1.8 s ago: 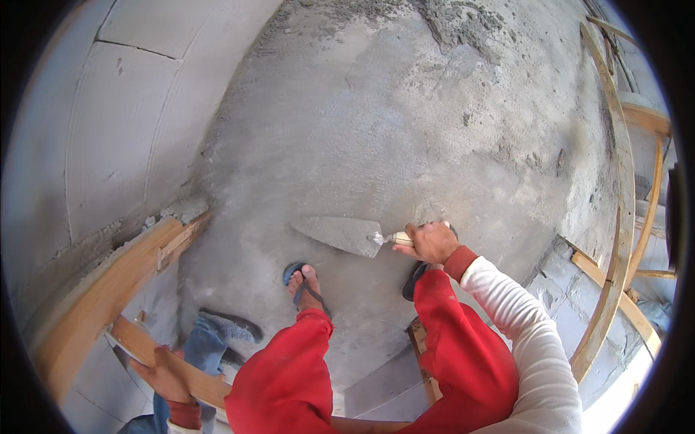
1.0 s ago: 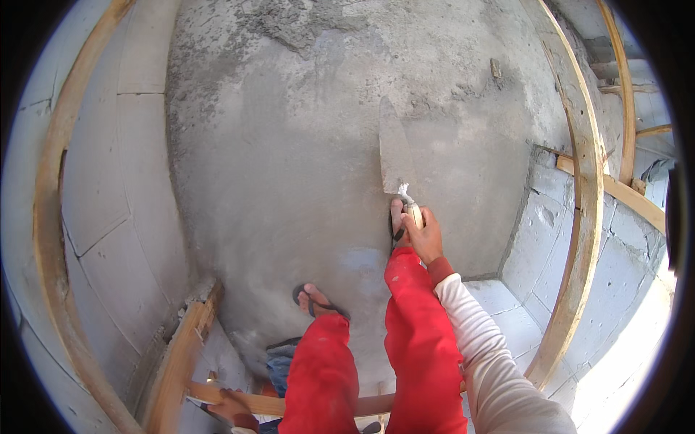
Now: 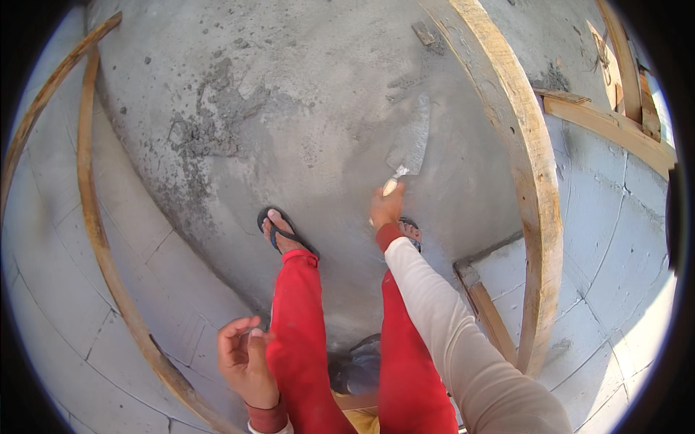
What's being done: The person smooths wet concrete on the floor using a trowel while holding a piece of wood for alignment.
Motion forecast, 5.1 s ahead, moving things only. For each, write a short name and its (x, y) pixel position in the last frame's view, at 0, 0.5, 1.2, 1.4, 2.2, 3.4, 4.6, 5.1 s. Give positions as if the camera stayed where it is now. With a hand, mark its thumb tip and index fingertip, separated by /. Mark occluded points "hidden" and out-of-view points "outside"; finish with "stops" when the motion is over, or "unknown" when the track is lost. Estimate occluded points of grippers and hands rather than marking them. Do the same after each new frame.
metal trowel with pale wooden handle: (409, 150) (426, 180) (399, 156) (443, 184) (465, 183) (430, 78) (441, 60) (452, 30)
left hand: (258, 335)/(249, 324) (396, 271)/(397, 248) (416, 265)/(423, 260) (414, 282)/(417, 281) (403, 298)/(408, 296) (409, 254)/(422, 244) (397, 244)/(399, 240) (330, 211)/(335, 186)
right hand: (378, 187)/(389, 184) (385, 197)/(400, 197) (362, 186)/(377, 189) (396, 185)/(402, 191) (433, 173)/(435, 177) (405, 97)/(415, 102) (422, 84)/(428, 88) (432, 45)/(435, 48)

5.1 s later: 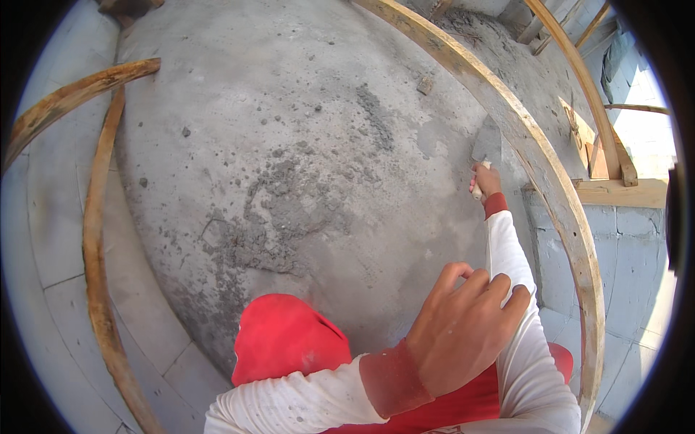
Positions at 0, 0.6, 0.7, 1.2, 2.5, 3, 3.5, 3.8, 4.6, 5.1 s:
metal trowel with pale wooden handle: (486, 149) (402, 95) (424, 95) (518, 169) (465, 98) (508, 98) (472, 52) (419, 41) (449, 42) (434, 36)
left hand: (498, 313)/(513, 292) (486, 299)/(501, 278) (487, 280)/(502, 262) (422, 268)/(432, 246) (249, 274)/(248, 263) (186, 318)/(185, 312) (194, 328)/(190, 326) (202, 326)/(196, 324) (204, 324)/(202, 324) (205, 328)/(203, 328)
right hand: (471, 165)/(472, 167) (408, 131)/(415, 128) (435, 137)/(444, 129) (499, 182)/(500, 186) (470, 127)/(471, 128) (493, 115)/(500, 114) (464, 72)/(471, 67) (446, 72)/(452, 65) (443, 66)/(449, 58) (431, 62)/(437, 55)

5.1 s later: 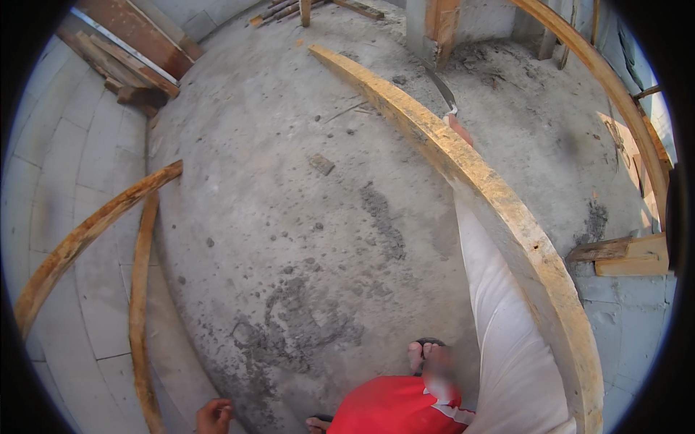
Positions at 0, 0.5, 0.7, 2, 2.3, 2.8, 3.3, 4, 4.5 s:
metal trowel with pale wooden handle: (445, 94) (426, 74) (426, 77) (370, 132) (454, 174) (449, 156) (402, 164) (382, 191) (339, 199)
left hand: (229, 408)/(228, 406) (231, 406)/(232, 403) (234, 404)/(235, 402) (231, 423)/(232, 417) (228, 428)/(228, 421) (230, 433)/(232, 426) outside/(243, 428) outside outside
right hand: (448, 129)/(454, 117) (439, 118)/(447, 108) (432, 116)/(440, 105) (381, 170)/(383, 164) (440, 196)/(440, 195) (433, 168)/(435, 168) (413, 211)/(413, 205) (389, 239)/(395, 229) (349, 242)/(355, 232)

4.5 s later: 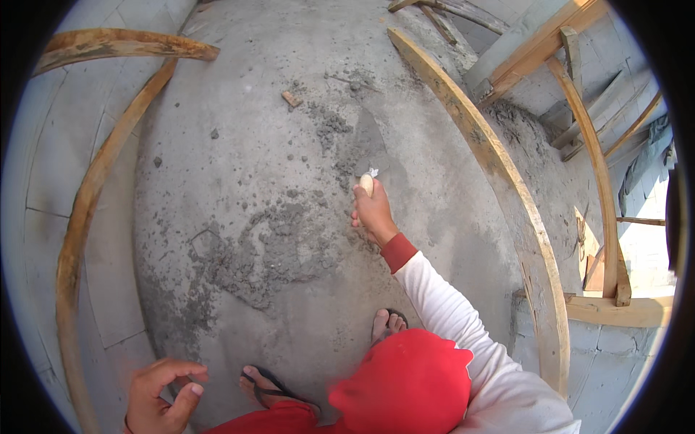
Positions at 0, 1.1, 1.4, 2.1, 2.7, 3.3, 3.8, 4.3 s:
metal trowel with pale wooden handle: (370, 151) (367, 110) (437, 121) (362, 99) (315, 267) (277, 351) (338, 121) (318, 322)
left hand: (203, 388)/(203, 374) (232, 396)/(238, 381) (204, 404)/(206, 389) (195, 403)/(193, 389) (180, 382)/(179, 360) (165, 420)/(157, 399) (161, 430)/(155, 410) (164, 426)/(157, 408)
right hand: (362, 190)/(367, 185) (364, 137)/(367, 139) (419, 125)/(418, 127) (362, 120)/(363, 123) (371, 291)/(363, 276) (318, 342)/(318, 329) (351, 150)/(361, 158) (360, 297)/(364, 284)

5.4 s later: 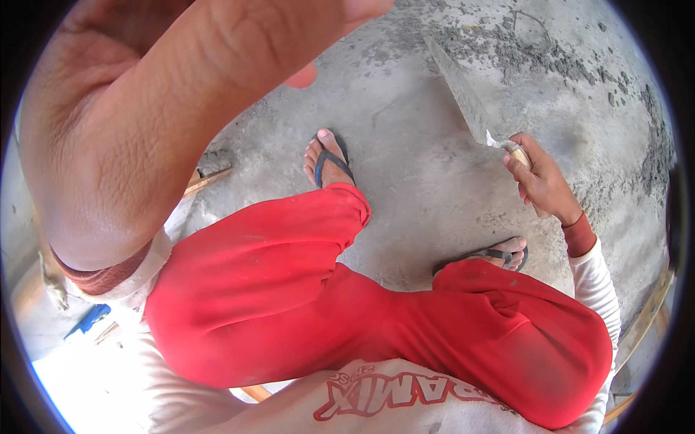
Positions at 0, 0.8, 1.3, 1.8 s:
metal trowel with pale wooden handle: (469, 104) (530, 103) (463, 137) (441, 167)
left hand: (247, 66)/(293, 10) (266, 36)/(299, 2) (334, 175)/(330, 170) (276, 67)/(267, 62)
right hand: (509, 161)/(509, 155) (545, 142)/(549, 139) (505, 189)/(510, 177) (496, 210)/(504, 189)

